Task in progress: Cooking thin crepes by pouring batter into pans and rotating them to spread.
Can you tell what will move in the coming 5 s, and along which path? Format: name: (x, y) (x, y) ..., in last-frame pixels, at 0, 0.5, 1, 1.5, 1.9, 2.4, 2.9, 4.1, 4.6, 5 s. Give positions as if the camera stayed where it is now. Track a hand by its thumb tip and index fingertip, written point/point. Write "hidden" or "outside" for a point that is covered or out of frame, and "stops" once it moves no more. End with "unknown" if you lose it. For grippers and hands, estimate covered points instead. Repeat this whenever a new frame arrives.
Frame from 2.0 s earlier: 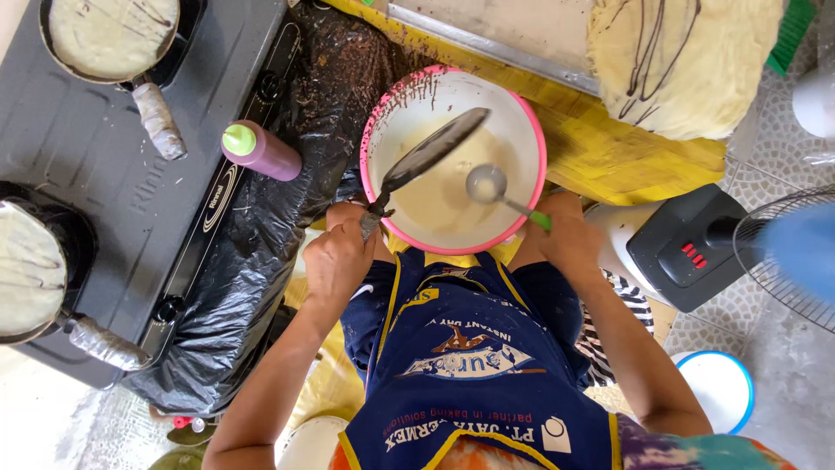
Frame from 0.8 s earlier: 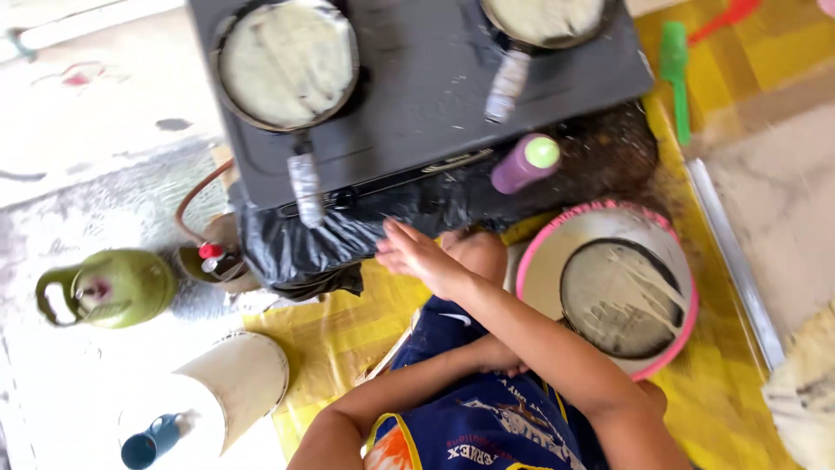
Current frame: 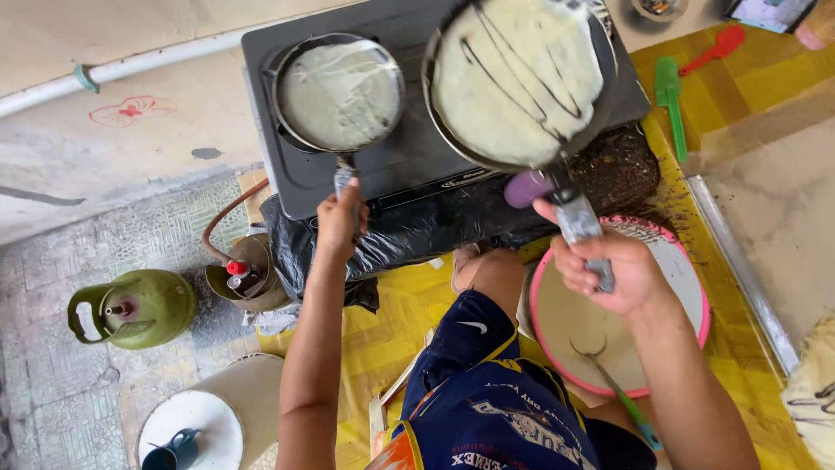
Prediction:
small frying pan with wrapped handle: (519, 78) (728, 311) outside outside (483, 139) (468, 197) (634, 331) (466, 175) (585, 263) (590, 262)
metal ladle with green handle: (616, 388) (616, 388) (616, 388) (616, 388) (616, 388) (616, 388) (616, 388) (616, 388) (628, 371) (657, 370)
purple squeeze bottle with green cap: (528, 188) (528, 188) (528, 188) (528, 188) (557, 191) (597, 194) (679, 335) hidden (526, 174) (526, 174)
left hand: (354, 179)/(360, 200) (313, 152)/(337, 173) (577, 268)/(529, 233) (652, 349)/(656, 335) (499, 300)/(492, 295) (450, 309)/(436, 318) (560, 377)/(542, 378) (458, 309)/(448, 314) (530, 328)/(506, 333) (532, 315)/(505, 320)
right hand: (575, 244)/(557, 243) (714, 445)/(682, 399) outside (732, 384)/(711, 391) (544, 246)/(539, 270) (576, 194)/(629, 181) (673, 360)/(704, 340) (528, 216)/(567, 183) (643, 401)/(643, 409) (674, 409)/(679, 417)

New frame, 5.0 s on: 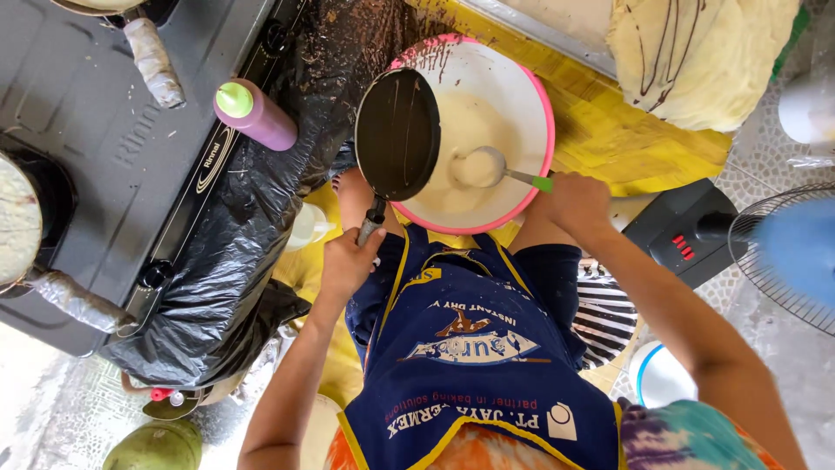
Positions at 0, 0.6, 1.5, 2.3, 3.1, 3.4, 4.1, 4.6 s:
small frying pan with wrapped handle: (398, 134) (436, 131) (415, 77) (482, 136) (445, 137) (460, 144) (438, 122) (420, 87)
small frying pan with wrapped handle: (102, 5) (102, 5) (102, 5) (102, 5) (102, 5) (102, 5) (102, 5) outside
metal ladle with green handle: (518, 175) (519, 165) (512, 126) (541, 140) (523, 186) (504, 202) stops
left hand: (383, 229)/(368, 251) (398, 203)/(394, 224) (422, 197)/(426, 209) (437, 216)/(425, 231) (402, 220)/(381, 228) (390, 218)/(385, 227) (406, 207)/(385, 208) (384, 190)/(380, 228)
right hand: (551, 195)/(562, 194) (587, 210)/(581, 181) (585, 191)/(580, 161) (580, 197)/(587, 172) (550, 218)/(564, 210) (526, 220)/(538, 217) (361, 208)/(341, 174) (99, 24)/(103, 29)

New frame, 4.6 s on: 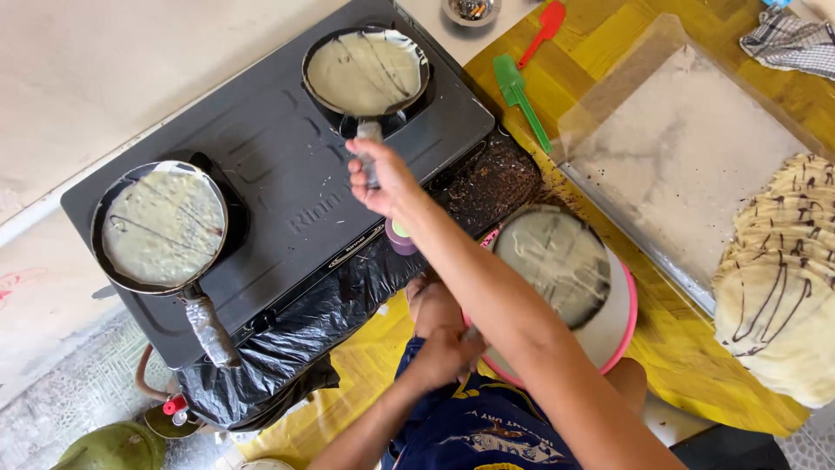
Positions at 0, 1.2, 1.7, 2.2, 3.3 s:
small frying pan with wrapped handle: (552, 268) (352, 82) (362, 81) stops
small frying pan with wrapped handle: (367, 73) outside outside hidden (344, 278)
purple squeeze bottle with green cap: (401, 236) (401, 236) (401, 236) (401, 236) (466, 237)
left hand: (490, 337)/(473, 367) (323, 153)/(322, 171) unknown
right hand: (349, 146)/(348, 148) outside outside unknown

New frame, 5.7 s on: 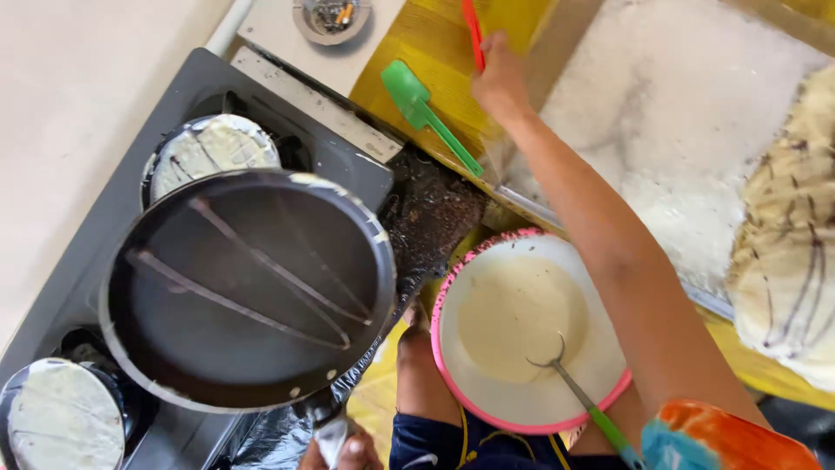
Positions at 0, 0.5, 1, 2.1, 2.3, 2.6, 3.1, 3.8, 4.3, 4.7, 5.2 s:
small frying pan with wrapped handle: (248, 287) (712, 429) outside (444, 354) (426, 370) (453, 378) (468, 370) (517, 368) (488, 361) (499, 317) (558, 401)
metal ladle with green handle: (582, 396) (582, 396) (582, 396) (582, 396) (582, 396) (582, 396) (584, 389) (632, 431) (630, 412) (619, 450) (625, 421)
red silicone spatula: (474, 33) outside outside (553, 239) (481, 117) (484, 126) stops
left hand: (371, 433)/(383, 455) outside outside outside outside outside outside (474, 440)/(454, 452) (457, 439)/(454, 459) (494, 431)/(494, 441) (513, 445)/(500, 461)
right hand: (480, 73)/(489, 48) outside outside (579, 312)/(575, 271) (499, 191)/(498, 148) (553, 274)/(537, 229) (620, 416)/(622, 418) outside outside outside outside

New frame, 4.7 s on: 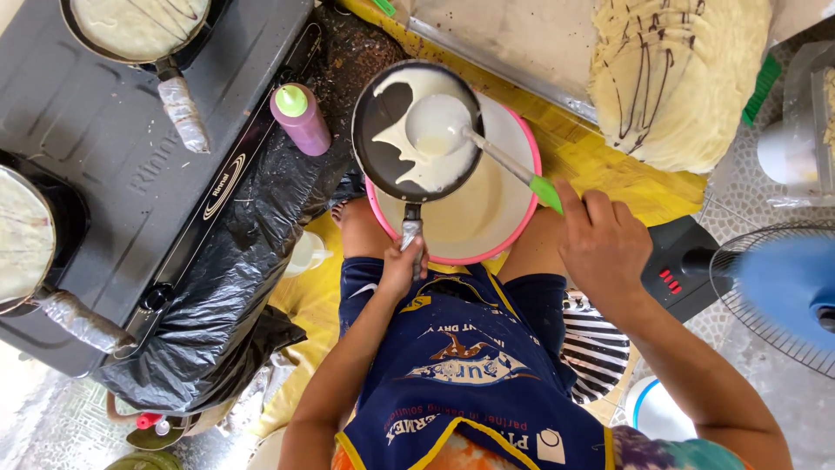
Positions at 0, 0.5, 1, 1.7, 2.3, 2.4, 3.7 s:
small frying pan with wrapped handle: (22, 240) (22, 240) (22, 240) (22, 240) (22, 240) (22, 240) outside
small frying pan with wrapped handle: (416, 131) (466, 179) (482, 177) (490, 156) (466, 173) (460, 177) (321, 118)
metal ladle with green handle: (502, 158) (515, 174) (546, 163) (512, 191) (502, 234) (499, 235) hidden
left hand: (421, 237)/(424, 250) (434, 222)/(426, 245) (440, 250)/(432, 266) (451, 245)/(445, 262) (406, 242)/(380, 250) (399, 237)/(383, 246) (271, 253)/(274, 261)
right hand: (580, 210)/(562, 184) (562, 223)/(562, 197) (586, 225)/(590, 195) (564, 231)/(568, 209) (524, 251)/(528, 252) (520, 252)/(523, 254) (1, 307)/(20, 317)

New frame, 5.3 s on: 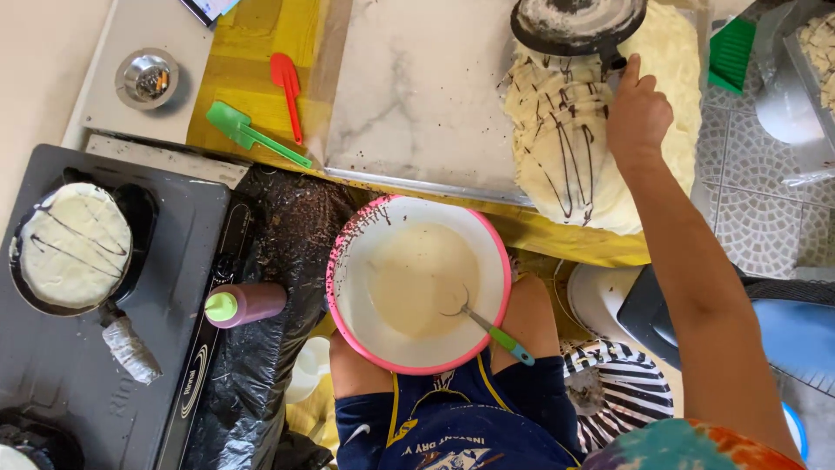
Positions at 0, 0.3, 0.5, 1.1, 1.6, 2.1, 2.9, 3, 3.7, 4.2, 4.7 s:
small frying pan with wrapped handle: (578, 18) (554, 22) (482, 33) (132, 392) (238, 379) (404, 320) (180, 407) (109, 461) (189, 338) (459, 272) (621, 391)
purple squeeze bottle with green cap: (247, 303) (247, 303) (247, 303) (247, 303) (268, 287) (416, 345) (279, 300) (241, 308) (237, 307) stops
red silicone spatula: (288, 94) (288, 94) (288, 94) (288, 94) (288, 94) (288, 94) (288, 94) (288, 94) (289, 83) (557, 301) (648, 433)
right hand: (625, 111)/(639, 55) (640, 56)/(636, 12) (602, 56)/(594, 25) (267, 383)/(293, 387) (252, 308)/(269, 250) (431, 374)/(430, 320) (275, 328)/(276, 270) (247, 340)/(245, 283) (298, 119)/(300, 99) (564, 323)/(568, 316) (640, 457)/(635, 457)

